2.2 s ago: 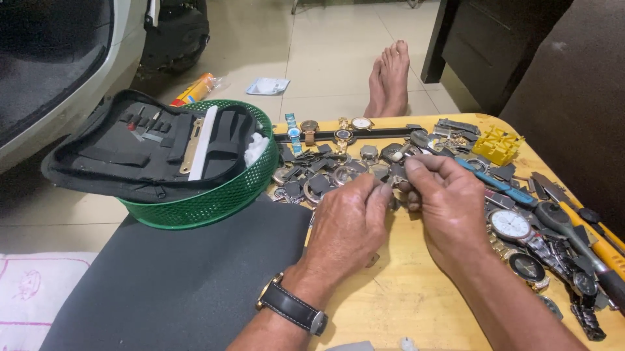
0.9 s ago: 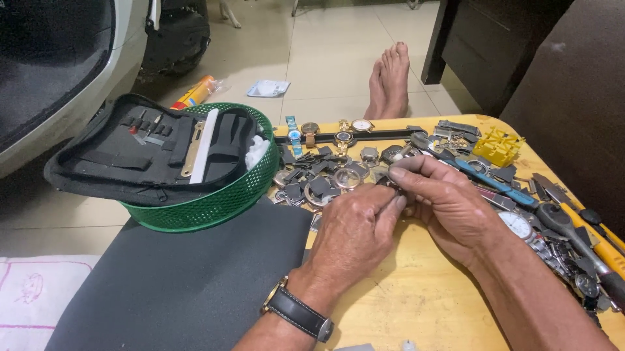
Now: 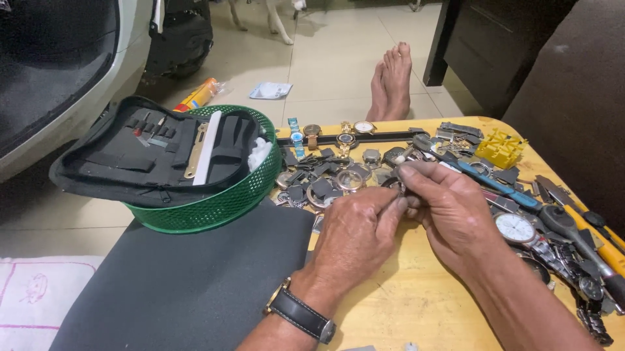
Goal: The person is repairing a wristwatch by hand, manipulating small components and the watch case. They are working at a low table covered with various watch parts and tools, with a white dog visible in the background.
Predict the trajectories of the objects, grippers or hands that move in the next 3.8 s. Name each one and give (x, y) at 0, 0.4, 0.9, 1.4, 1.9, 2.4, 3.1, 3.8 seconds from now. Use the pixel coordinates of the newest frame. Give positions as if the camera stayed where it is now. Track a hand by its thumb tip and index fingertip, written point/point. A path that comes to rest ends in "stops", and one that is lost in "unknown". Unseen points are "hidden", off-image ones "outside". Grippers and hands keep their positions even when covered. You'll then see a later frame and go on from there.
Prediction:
left hand: (394, 200)/(404, 212) (389, 199)/(395, 210) (385, 198)/(395, 211) (388, 195)/(400, 194) (389, 200)/(400, 212) (390, 203)/(400, 215) (387, 199)/(400, 208) (391, 200)/(402, 212)
right hand: (406, 171)/(404, 165) (401, 179)/(401, 166) (413, 160)/(393, 169) (398, 172)/(399, 171) (394, 177)/(393, 165) (396, 179)/(397, 168) (400, 182)/(393, 167) (400, 177)/(395, 168)

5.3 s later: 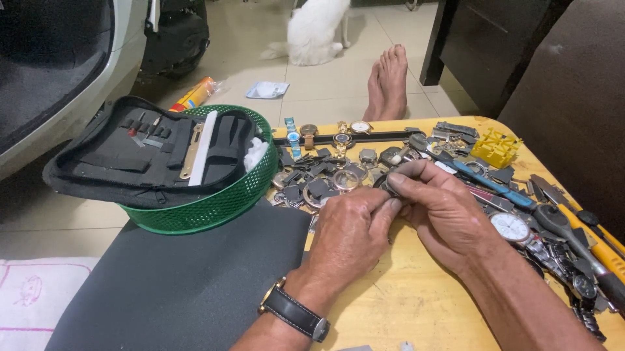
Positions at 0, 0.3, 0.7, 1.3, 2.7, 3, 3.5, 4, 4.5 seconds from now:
metal wristwatch with link bracelet: (386, 185) (386, 186) (388, 184) (390, 186) (388, 185) (386, 185) (395, 189) (398, 190) (402, 192)
left hand: (386, 200)/(399, 210) (385, 198)/(398, 206) (387, 200)/(399, 208) (387, 200)/(400, 210) (386, 201)/(396, 209) (385, 202)/(396, 212) (396, 202)/(406, 211) (398, 206)/(405, 213) (401, 209)/(408, 219)
right hand: (398, 179)/(397, 171) (390, 176)/(381, 167) (392, 170)/(396, 168) (392, 169)/(401, 175) (396, 175)/(393, 159) (392, 178)/(393, 165) (402, 172)/(402, 169) stops

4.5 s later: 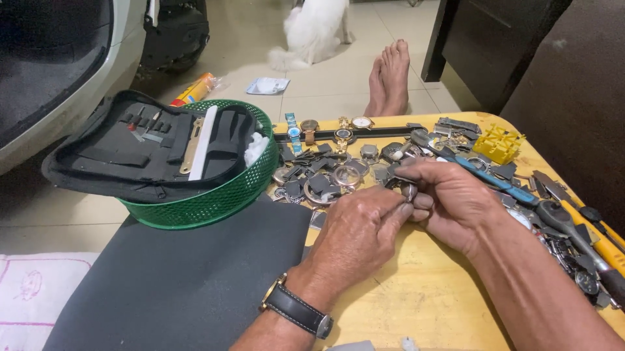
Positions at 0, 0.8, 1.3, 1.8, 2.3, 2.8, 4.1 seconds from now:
small gray sandpaper piece: (395, 173) (395, 183) (392, 181) (396, 190) (393, 179) stops
left hand: (403, 205)/(410, 215) (401, 205)/(405, 222) (403, 203)/(405, 222) (388, 196)/(395, 215) (389, 198)/(396, 216) (388, 195)/(398, 211) (394, 201)/(400, 217)
right hand: (404, 170)/(405, 163) (397, 173)/(397, 166) stops

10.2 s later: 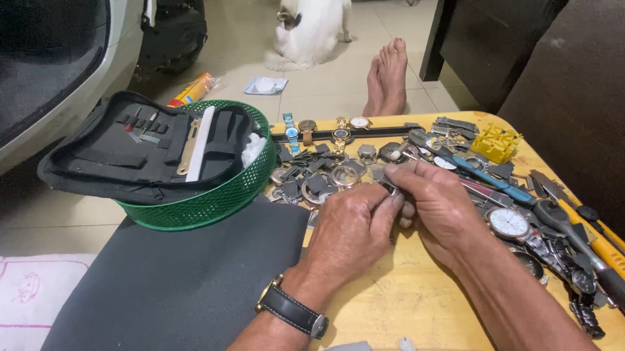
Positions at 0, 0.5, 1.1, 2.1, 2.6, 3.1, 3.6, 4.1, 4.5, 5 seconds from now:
left hand: (389, 198)/(394, 215) (386, 195)/(390, 211) (384, 190)/(391, 210) (379, 190)/(386, 199) (387, 189)/(391, 202) (383, 192)/(385, 203) (376, 188)/(391, 195) (374, 185)/(387, 189) (374, 186)/(389, 192) (381, 185)/(396, 194)
right hand: (394, 171)/(391, 172) (387, 172)/(385, 174) (403, 159)/(399, 171) (393, 173)/(395, 169) (394, 168)/(396, 166) (392, 171)/(395, 169) (397, 166)/(401, 163) (397, 169)/(390, 176) stops

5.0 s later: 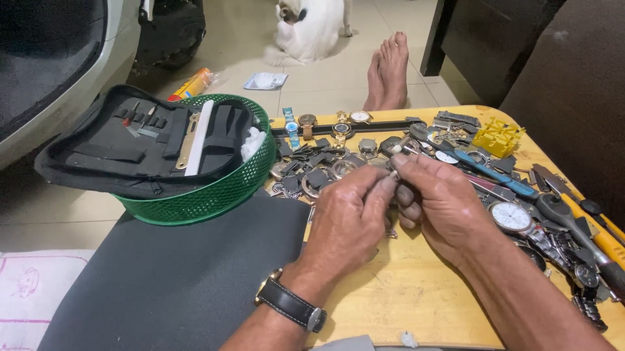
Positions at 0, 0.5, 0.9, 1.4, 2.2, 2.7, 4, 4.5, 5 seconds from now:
small gray sandpaper piece: (393, 167) (390, 172) (390, 173) (390, 174) (407, 165) (392, 173) (391, 167) (394, 164) (395, 164)
left hand: (385, 178)/(400, 187) (377, 176)/(391, 177) (379, 175)/(391, 181) (374, 175)/(394, 181) (375, 174)/(389, 189) (372, 173)/(389, 184) (383, 184)/(395, 183) (381, 180)/(395, 178) (378, 177)/(390, 175)
right hand: (402, 159)/(395, 169) (398, 162)/(395, 162) (394, 161)/(391, 162) (394, 164)/(388, 166) (418, 149)/(417, 161) (399, 162)/(385, 157) (403, 162)/(392, 161) (404, 158)/(398, 155) (410, 157)/(405, 158)

